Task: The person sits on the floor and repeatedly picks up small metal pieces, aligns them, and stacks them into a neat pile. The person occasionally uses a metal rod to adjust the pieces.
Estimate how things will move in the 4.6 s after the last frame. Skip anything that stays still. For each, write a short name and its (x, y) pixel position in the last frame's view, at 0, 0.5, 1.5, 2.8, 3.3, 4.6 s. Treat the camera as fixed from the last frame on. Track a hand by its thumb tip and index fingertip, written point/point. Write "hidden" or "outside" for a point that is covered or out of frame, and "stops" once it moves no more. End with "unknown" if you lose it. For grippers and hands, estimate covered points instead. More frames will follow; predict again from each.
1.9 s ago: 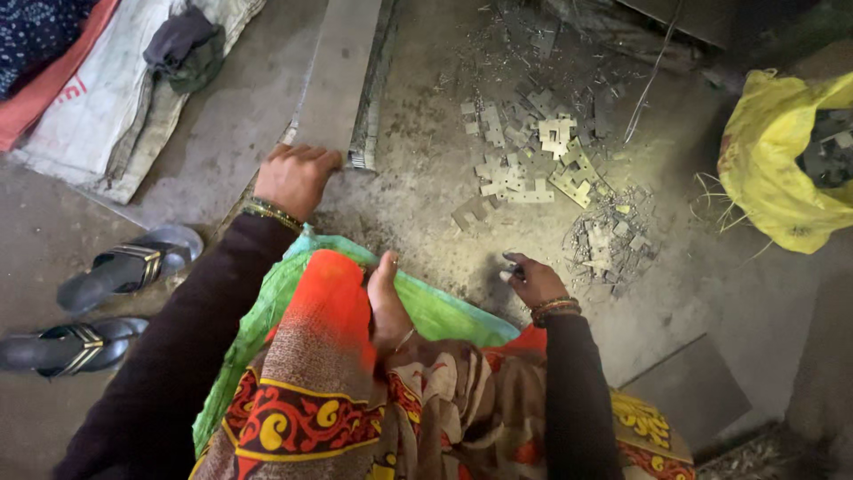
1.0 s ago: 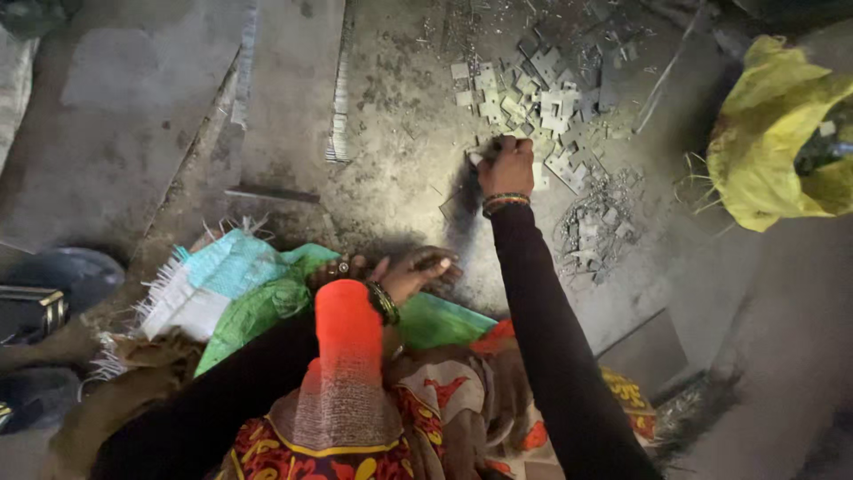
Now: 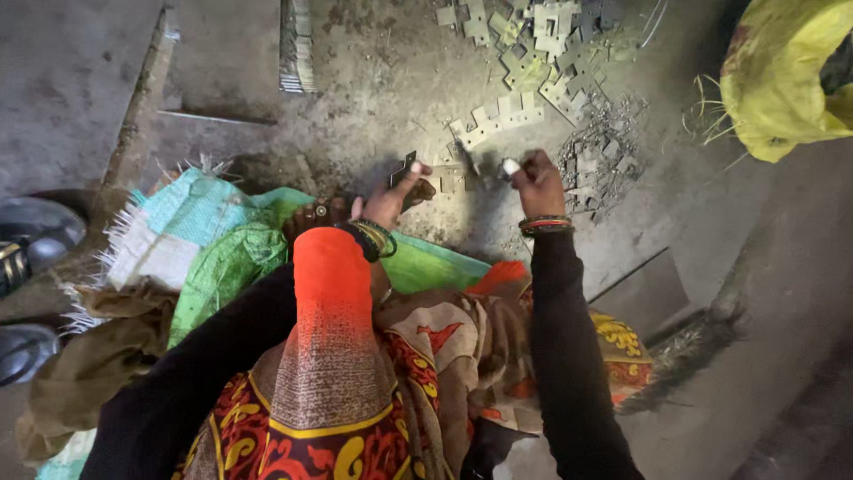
stack of notched metal plates: (403, 171) (399, 182) (402, 179) (422, 190) (406, 200) (418, 190)
small notched metal plate: (462, 156) (466, 175) hidden hidden hidden hidden
shiny notched metal plate: hidden hidden hidden (565, 91) (519, 147) (519, 147)
left hand: (413, 167)/(429, 179) (404, 160)/(428, 172) (413, 166)/(430, 174) (420, 226)/(430, 211) (417, 200)/(420, 203) (428, 174)/(437, 183)
right hand: (504, 165)/(517, 160) (467, 193)/(486, 176) (503, 139)/(495, 113) (564, 96)/(589, 71) outside (717, 155)/(685, 157)

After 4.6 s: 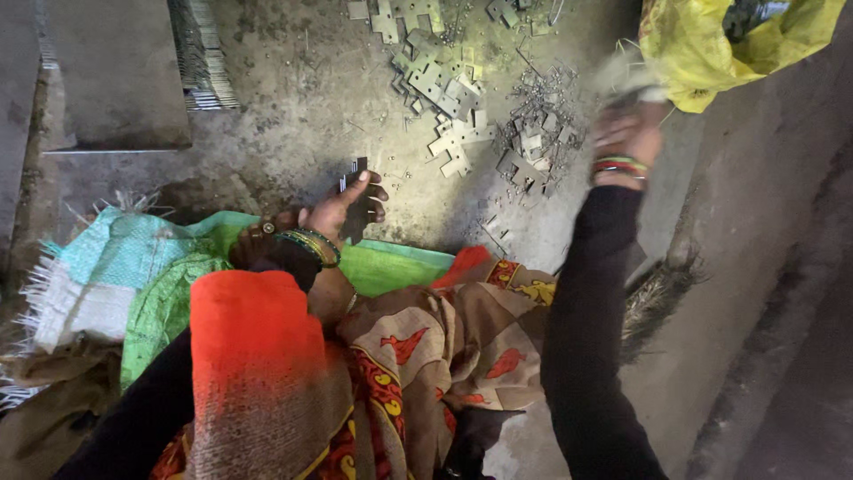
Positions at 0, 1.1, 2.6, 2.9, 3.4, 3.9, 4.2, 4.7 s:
stack of notched metal plates: (356, 193) (358, 190) (358, 191) (361, 194) (356, 193) (361, 200) (370, 184) (356, 187)
shiny notched metal plate: (450, 149) (428, 164) hidden hidden hidden hidden hidden hidden
left hand: (362, 176)/(376, 183) (356, 165)/(374, 175) (368, 183)/(378, 176) (369, 180)/(380, 179) (364, 176)/(379, 179) (353, 166)/(383, 176) (372, 187)/(369, 174) (357, 165)/(378, 162)
right hand: (652, 108)/(622, 114) (429, 180)/(435, 179) (449, 120)/(461, 67) (496, 149)/(519, 111) (448, 187)/(453, 175) (453, 120)/(462, 102) (433, 113)/(412, 90) (467, 140)/(462, 114)

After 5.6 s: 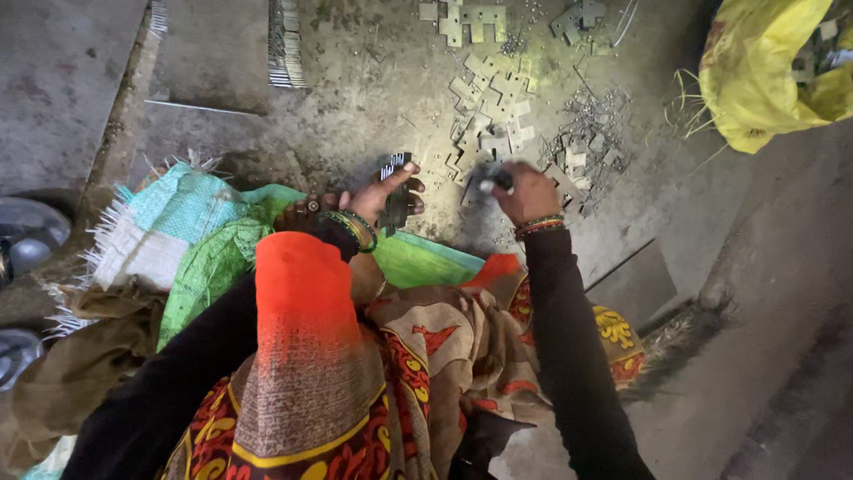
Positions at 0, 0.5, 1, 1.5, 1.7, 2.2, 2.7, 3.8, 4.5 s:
stack of notched metal plates: (395, 188) (398, 190) (395, 179) (407, 183) (405, 182) (405, 187) (412, 187) (408, 188) (416, 182)
left hand: (408, 170)/(420, 175) (407, 168)/(419, 174) (393, 157)/(414, 165) (389, 153)/(419, 166) (391, 150)/(424, 170) (404, 158)/(426, 173) (406, 152)/(428, 169) (411, 160)/(425, 170) (411, 163)/(410, 168)
right hand: (501, 187)/(506, 176) (526, 162)/(537, 154) (489, 180)/(505, 159) (476, 157)/(507, 127) (478, 149)/(497, 140) (500, 193)/(497, 178) (493, 166)/(502, 139) (498, 183)/(499, 161) (487, 114)/(481, 100)

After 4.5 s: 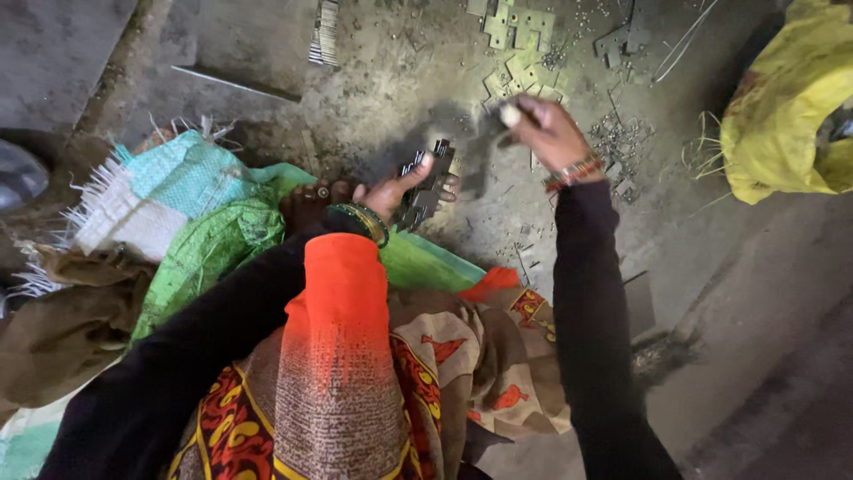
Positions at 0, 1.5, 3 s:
left hand: (425, 166)/(418, 166) (417, 151)/(442, 161) (438, 170)/(404, 168)
right hand: (507, 122)/(502, 105) (530, 181)/(539, 158) (569, 66)/(585, 63)

